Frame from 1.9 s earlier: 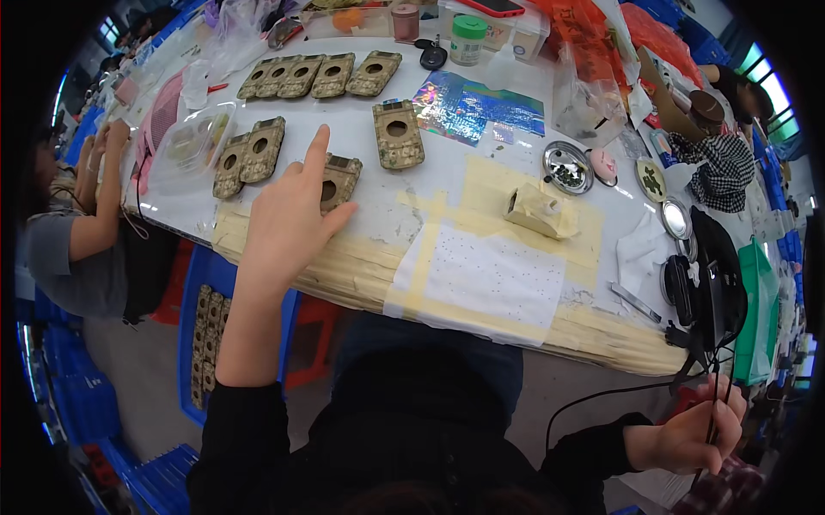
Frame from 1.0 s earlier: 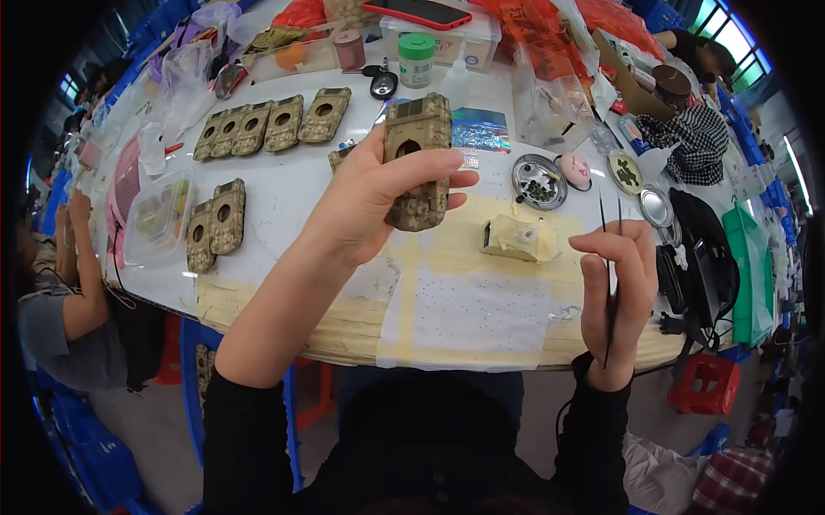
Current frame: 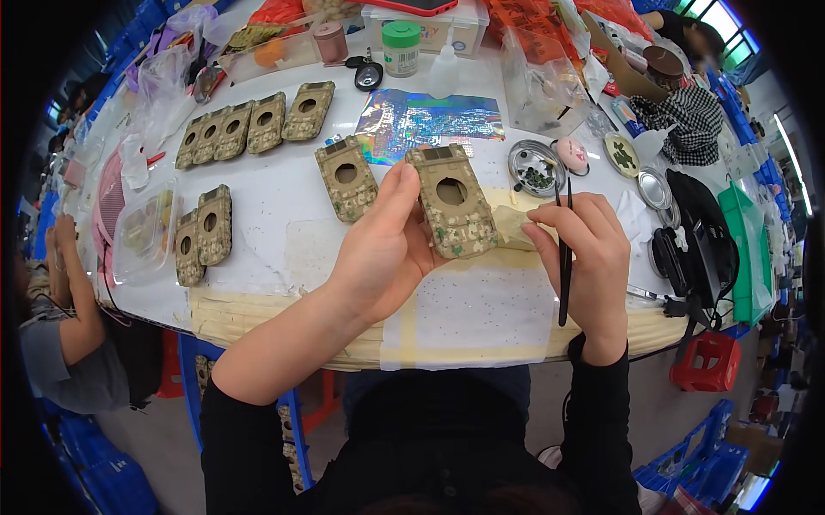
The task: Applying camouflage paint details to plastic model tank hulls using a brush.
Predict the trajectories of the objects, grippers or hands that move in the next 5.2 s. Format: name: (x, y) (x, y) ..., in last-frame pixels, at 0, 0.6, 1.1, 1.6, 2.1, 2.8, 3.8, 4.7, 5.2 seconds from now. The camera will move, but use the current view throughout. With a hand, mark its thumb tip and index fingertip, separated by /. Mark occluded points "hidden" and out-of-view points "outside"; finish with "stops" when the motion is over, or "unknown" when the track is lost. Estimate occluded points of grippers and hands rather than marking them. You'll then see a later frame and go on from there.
camouflage model tank hull: (452, 201) (472, 216) (475, 220) (475, 220) (472, 219) (449, 189) (444, 183) stops
black tweezers: (565, 251) (604, 277) (577, 271) (575, 271) (611, 268) (611, 286) (512, 279) stops
small wooden applicator stick: (530, 223) (554, 242) (525, 242) (521, 240) (568, 236) (538, 229) stops
left hand: (403, 168)/(449, 162) (428, 175)/(454, 163) (428, 178)/(459, 165) (429, 177)/(463, 165) (429, 178)/(457, 169) (404, 159)/(441, 159) (395, 155)/(433, 156) stops
right hand: (537, 227)/(549, 222) (552, 243)/(569, 232) (524, 237)/(542, 232) (521, 237)/(541, 235) (580, 228)/(582, 225) (590, 275)/(594, 228) (465, 288)/(466, 283) stops

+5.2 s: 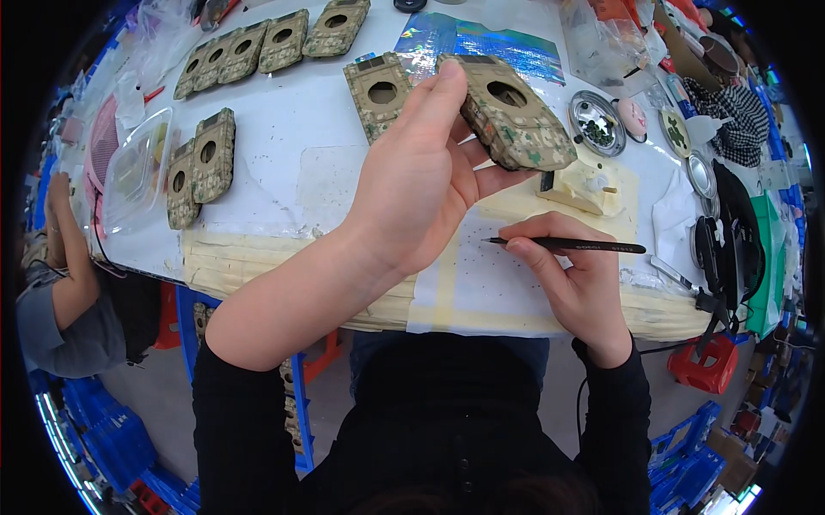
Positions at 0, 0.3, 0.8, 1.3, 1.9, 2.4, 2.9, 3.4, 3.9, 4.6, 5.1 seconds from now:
camouflage model tank hull: (511, 112) (510, 111) (503, 107) (500, 107) (501, 106) (526, 130) (527, 134) (524, 133) (524, 133) (523, 134) hidden
black tweezers: (567, 243) (567, 243) (575, 244) (566, 241) (573, 239) (701, 228) (678, 211) (673, 207) stops
left hand: (452, 66)/(496, 77) (450, 67)/(498, 77) (436, 65)/(500, 73) (436, 66)/(497, 74) (436, 63)/(498, 70) (471, 75)/(512, 83) (476, 80)/(514, 85) stops
right hand: (515, 245)/(514, 239) (515, 245)/(515, 239) (522, 244)/(519, 236) (515, 245)/(512, 238) (520, 241)/(516, 236) (681, 206)/(646, 191) (617, 188)/(607, 167) (608, 183)/(604, 163) stops

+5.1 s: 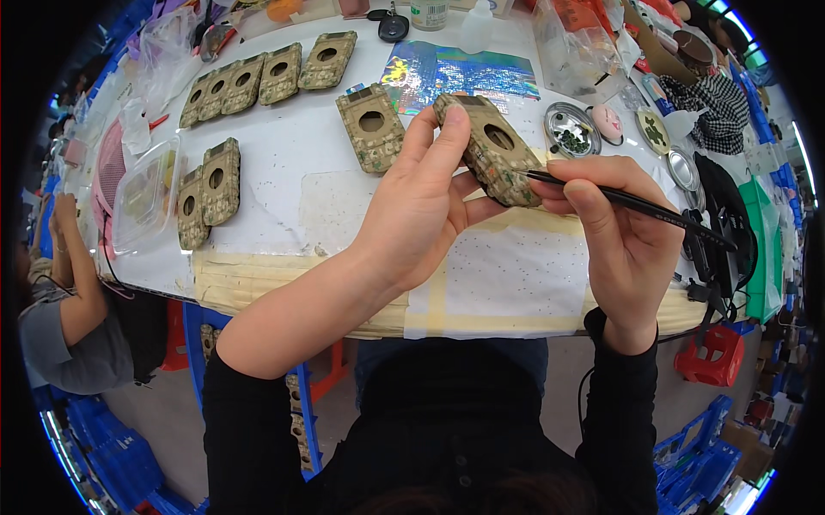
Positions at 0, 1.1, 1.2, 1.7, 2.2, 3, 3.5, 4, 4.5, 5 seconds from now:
camouflage model tank hull: hidden (496, 151) (495, 151) (496, 151) (495, 151) (499, 156) (510, 164) (515, 170) stops
black tweezers: (629, 200) (630, 199) (630, 199) (629, 197) (629, 197) (616, 230) (667, 240) (633, 218) stops
small wooden applicator stick: hidden hidden hidden hidden hidden (580, 190) (619, 189) (577, 171) stops

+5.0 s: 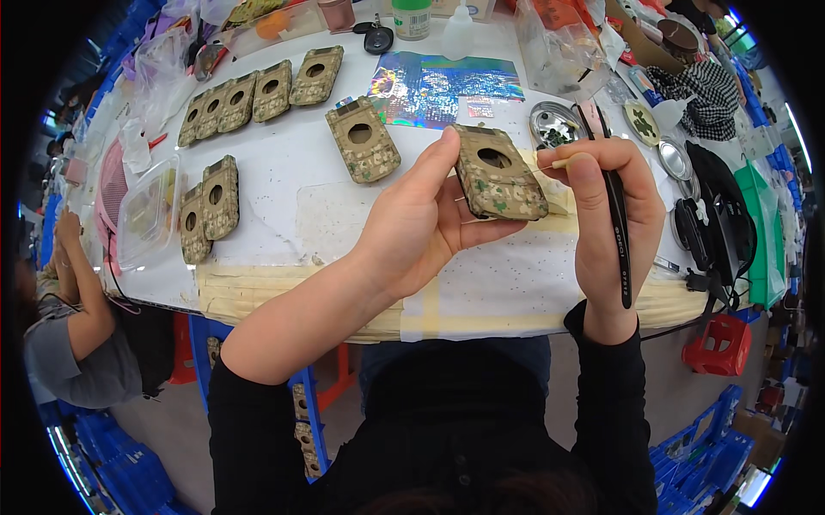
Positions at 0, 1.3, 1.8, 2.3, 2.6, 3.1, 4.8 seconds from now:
camouflage model tank hull: (498, 173) (484, 161) (480, 158) (480, 158) (480, 158) hidden (483, 159)
black tweezers: (614, 206) (607, 215) (609, 296) (594, 285) stops
small wooden applicator stick: (557, 164) (570, 181) (566, 188) stops
left hand: (446, 128)/(500, 147) (434, 122)/(485, 133) (431, 122)/(481, 134) unknown
right hand: (572, 160)/(566, 155) (583, 182)/(592, 176) (572, 296)/(580, 267) (560, 284)/(560, 284) stops

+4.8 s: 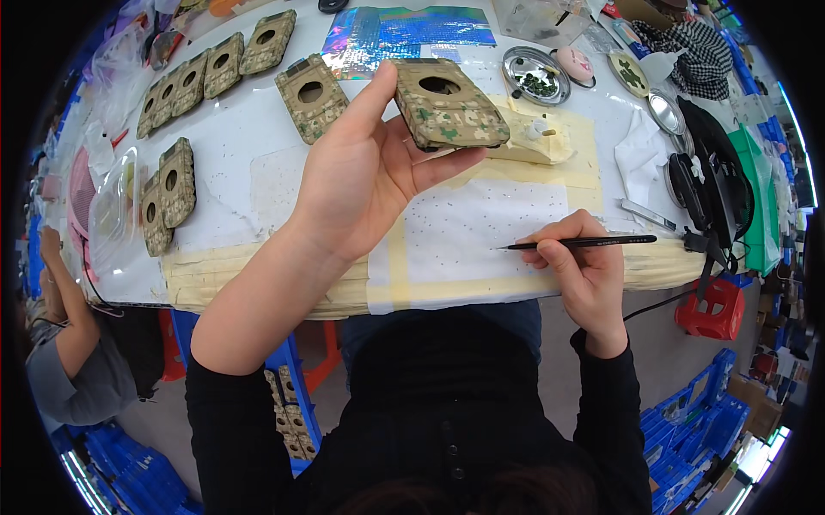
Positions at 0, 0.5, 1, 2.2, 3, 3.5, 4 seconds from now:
camouflage model tank hull: (446, 103) (446, 103) (445, 104) (448, 104) (460, 116) stops
black tweezers: (580, 242) (580, 239) (578, 240) (592, 222) (630, 136) (619, 125) (615, 125)
right hand: (543, 243)/(544, 244) (545, 239)/(545, 243) (541, 241)/(542, 245) (560, 219)/(556, 226) (567, 132)/(557, 118) (545, 120)/(537, 111) (537, 123)/(534, 112)

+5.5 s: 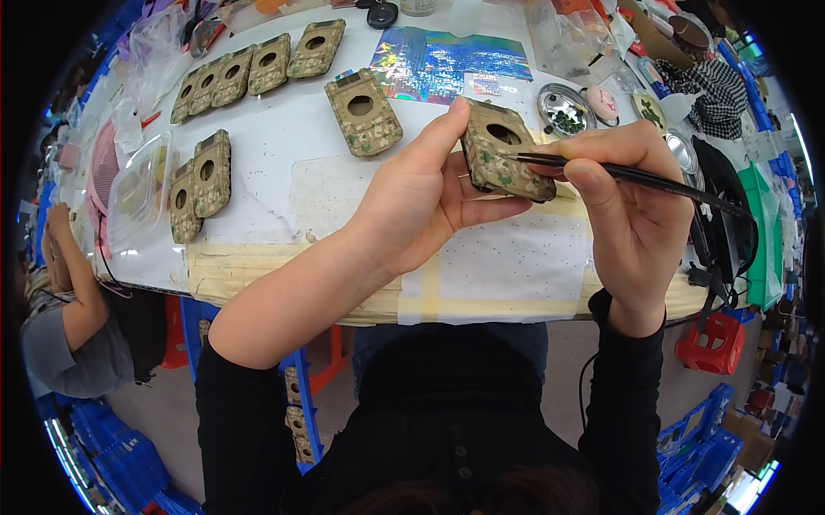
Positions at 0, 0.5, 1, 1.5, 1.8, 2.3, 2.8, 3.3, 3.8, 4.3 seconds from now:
black tweezers: hidden (635, 176) (688, 198) (617, 214) (627, 212) (634, 206) (629, 202) stops
small wooden applicator stick: (577, 171) (577, 171) (577, 171) (577, 171) (587, 170) (580, 157) stops

